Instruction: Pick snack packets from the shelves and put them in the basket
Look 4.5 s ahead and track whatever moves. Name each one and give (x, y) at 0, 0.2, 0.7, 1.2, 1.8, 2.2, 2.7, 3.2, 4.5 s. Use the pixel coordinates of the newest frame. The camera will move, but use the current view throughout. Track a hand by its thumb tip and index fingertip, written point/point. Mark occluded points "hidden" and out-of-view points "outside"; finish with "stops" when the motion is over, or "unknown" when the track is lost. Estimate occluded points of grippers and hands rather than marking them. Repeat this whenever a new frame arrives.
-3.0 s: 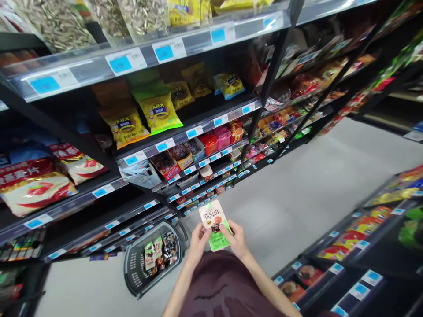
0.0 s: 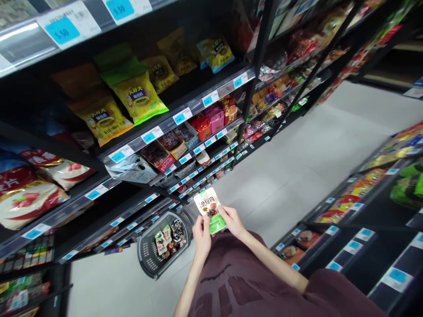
left hand: (209, 217)/(210, 224) (208, 216)/(209, 224) (209, 216)/(208, 226) (209, 216)/(206, 215) (208, 216)/(203, 208) (210, 217)/(207, 207) (213, 217)/(207, 204) (202, 213)/(204, 210) (214, 217)/(211, 214)
right hand: (219, 207)/(218, 217) (219, 206)/(219, 217) (220, 205)/(220, 216) (220, 205)/(220, 216) (218, 206)/(215, 211) (216, 208)/(212, 207) (213, 214)/(210, 207) (213, 209)/(214, 201) (214, 210)/(216, 202)

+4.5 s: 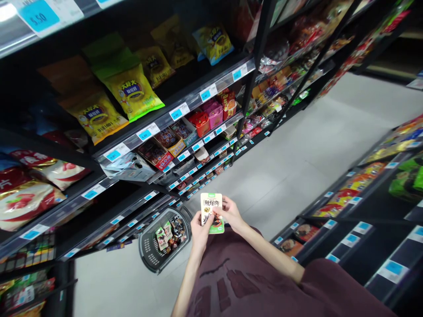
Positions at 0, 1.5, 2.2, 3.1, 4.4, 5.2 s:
right hand: (213, 209)/(215, 200) (219, 200)/(218, 199) (219, 199)/(218, 198) (223, 194)/(220, 199) (220, 199)/(215, 202) (216, 204)/(216, 201)

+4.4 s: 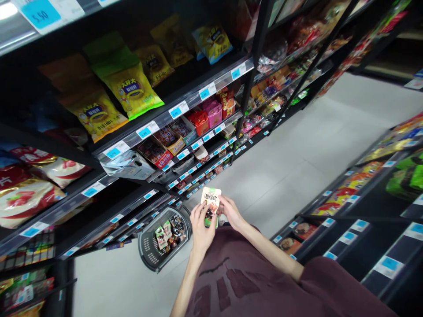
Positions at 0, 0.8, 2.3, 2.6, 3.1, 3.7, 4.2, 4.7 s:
left hand: (213, 215)/(211, 205) (208, 211)/(203, 205) (208, 213)/(201, 206) (207, 214)/(201, 206) (207, 212)/(201, 205) (206, 211)/(200, 204) (202, 209)/(200, 204) (201, 209)/(198, 204)

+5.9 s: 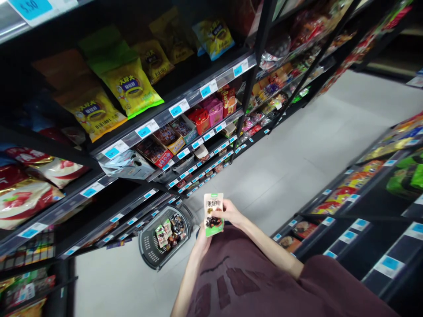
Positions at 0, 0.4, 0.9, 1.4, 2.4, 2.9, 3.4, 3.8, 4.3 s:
green and white snack packet: (213, 214) (214, 212) (216, 211) (217, 210) (218, 208) (231, 192) (256, 162) (268, 156) (248, 135)
left hand: (214, 218)/(216, 215) (206, 212)/(209, 213) (210, 213)/(210, 215) (214, 214)/(212, 213) (218, 215)/(212, 203) (232, 199)/(229, 184) (253, 157)/(254, 160) (264, 152)/(270, 153) (248, 135)/(245, 137)
right hand: (213, 214)/(210, 207) (213, 205)/(211, 204) (217, 198)/(214, 204) (218, 197)/(215, 203) (217, 199)/(215, 203) (232, 194)/(237, 197) (261, 167)/(260, 170) (271, 158)/(270, 165) (282, 141)/(276, 146)

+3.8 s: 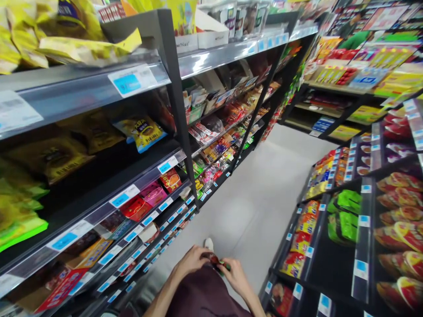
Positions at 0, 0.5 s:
green and white snack packet: (215, 260) (198, 218)
left hand: (209, 260)/(216, 259) (197, 219)/(196, 219)
right hand: (220, 263)/(220, 271) (229, 233)/(225, 235)

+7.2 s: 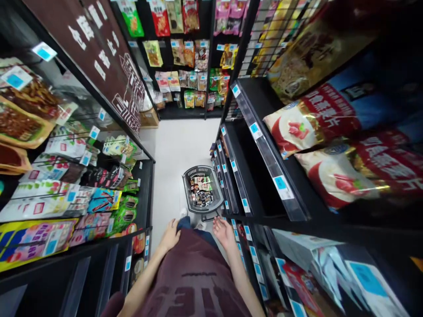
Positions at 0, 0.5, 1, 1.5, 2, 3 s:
left hand: (179, 230)/(179, 221) (185, 219)/(184, 220) (189, 211)/(192, 211) (183, 194)/(185, 197) (200, 185)/(200, 186) (201, 181)/(201, 180)
right hand: (219, 220)/(219, 217) (221, 213)/(221, 212) (206, 210)/(208, 211) (185, 230)/(195, 230) (184, 230)/(197, 230) (190, 230)/(202, 233)

